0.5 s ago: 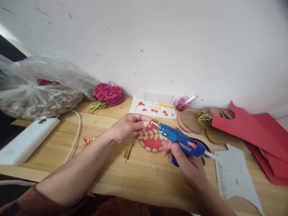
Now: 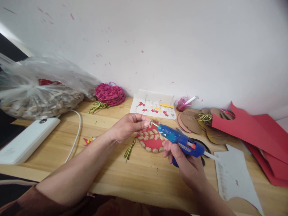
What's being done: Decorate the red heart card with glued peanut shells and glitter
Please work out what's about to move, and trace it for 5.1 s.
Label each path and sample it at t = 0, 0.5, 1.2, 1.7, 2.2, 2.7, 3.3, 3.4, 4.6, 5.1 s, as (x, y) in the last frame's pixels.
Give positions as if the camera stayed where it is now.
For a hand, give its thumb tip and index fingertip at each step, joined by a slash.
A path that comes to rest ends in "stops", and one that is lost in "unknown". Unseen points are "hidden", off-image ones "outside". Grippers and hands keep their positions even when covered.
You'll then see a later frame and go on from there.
left hand: (152, 124)/(149, 126) (152, 125)/(149, 126) (152, 125)/(149, 126) (152, 125)/(148, 126) (151, 124)/(148, 125) (151, 125)/(148, 126) (149, 119)/(145, 122) stops
right hand: (171, 145)/(166, 155) (171, 146)/(166, 155) (171, 145)/(167, 154) (172, 144)/(167, 153) (171, 144)/(167, 154) (171, 145)/(168, 152) (168, 147)/(168, 154) (167, 148)/(168, 155) stops

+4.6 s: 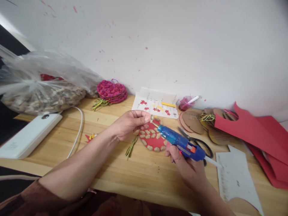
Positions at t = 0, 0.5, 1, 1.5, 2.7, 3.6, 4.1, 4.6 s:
blue hot glue gun: (179, 141) (178, 140) (181, 128) (177, 129) stops
single peanut shell: (152, 118) (152, 118) (153, 133) (151, 139) stops
left hand: (152, 119)/(149, 120) (152, 119)/(149, 121) (151, 133)/(151, 133) (149, 138)/(148, 143) (147, 138)/(147, 140) stops
right hand: (168, 148)/(169, 155) (167, 147)/(168, 152) (177, 128)/(171, 134) (171, 128)/(167, 135) (170, 129)/(166, 136) stops

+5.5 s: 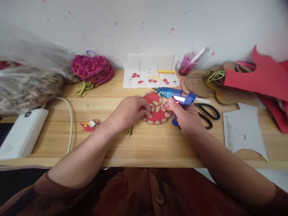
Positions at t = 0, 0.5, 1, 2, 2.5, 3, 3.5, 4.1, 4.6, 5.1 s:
blue hot glue gun: (176, 96) (176, 96) (175, 96) (175, 96) (175, 96) (175, 95) (177, 95) (181, 94) (181, 92) (185, 90)
left hand: (145, 111)/(149, 113) (148, 113)/(147, 115) (149, 113)/(146, 116) (147, 108)/(147, 110) (150, 114)/(147, 109) (148, 112)/(147, 108) (150, 113)/(147, 105) (150, 114)/(144, 103) (145, 101)/(141, 102) (135, 96)/(135, 106)
right hand: (168, 98)/(166, 106) (168, 98)/(166, 106) (168, 98)/(165, 106) (167, 98)/(165, 106) (167, 98)/(166, 106) (167, 98)/(166, 105) (168, 98)/(167, 106) (172, 96)/(170, 102) (175, 94)/(171, 101) (175, 91)/(173, 98)

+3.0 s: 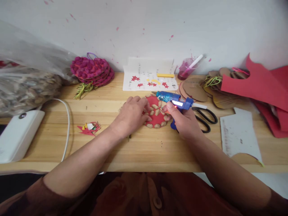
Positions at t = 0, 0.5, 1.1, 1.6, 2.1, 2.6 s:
blue hot glue gun: (175, 100) (176, 100) (180, 98) (180, 97) (184, 95) (183, 94)
clear plastic bag of peanut shells: (28, 78) (28, 78) (28, 78) (28, 78) (28, 78) outside
left hand: (147, 116)/(146, 112) (149, 116)/(147, 108) (149, 117)/(144, 106) (144, 104)/(141, 105) (135, 99)/(135, 109) (34, 67)/(30, 66)
right hand: (167, 102)/(165, 109) (168, 102)/(167, 110) (172, 100)/(170, 106) (174, 99)/(171, 105) (175, 96)/(172, 102) (172, 97)/(173, 101)

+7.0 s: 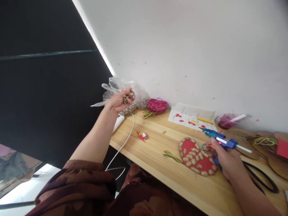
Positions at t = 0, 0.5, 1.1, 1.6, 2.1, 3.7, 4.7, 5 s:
handful of peanut shells: (128, 97) (163, 123) (161, 128) stops
left hand: (131, 90)/(130, 90) (165, 125)/(167, 124) (158, 122)/(159, 123) (151, 127)/(153, 127) (153, 132)/(153, 131) unknown

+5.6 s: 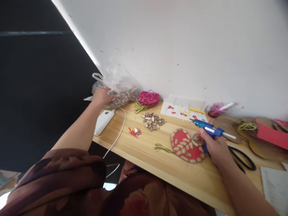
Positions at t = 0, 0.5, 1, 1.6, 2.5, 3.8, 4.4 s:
left hand: (115, 96)/(111, 91) (153, 118)/(156, 119) (173, 152)/(173, 153) (164, 132)/(164, 132) (150, 118)/(154, 119) (152, 120)/(154, 120) (167, 123)/(166, 123)
right hand: (198, 129)/(199, 134) (201, 128)/(201, 133) (203, 128)/(201, 133) (205, 128)/(201, 133) (199, 129)/(198, 133) (200, 130)/(198, 134) (203, 128)/(201, 133)

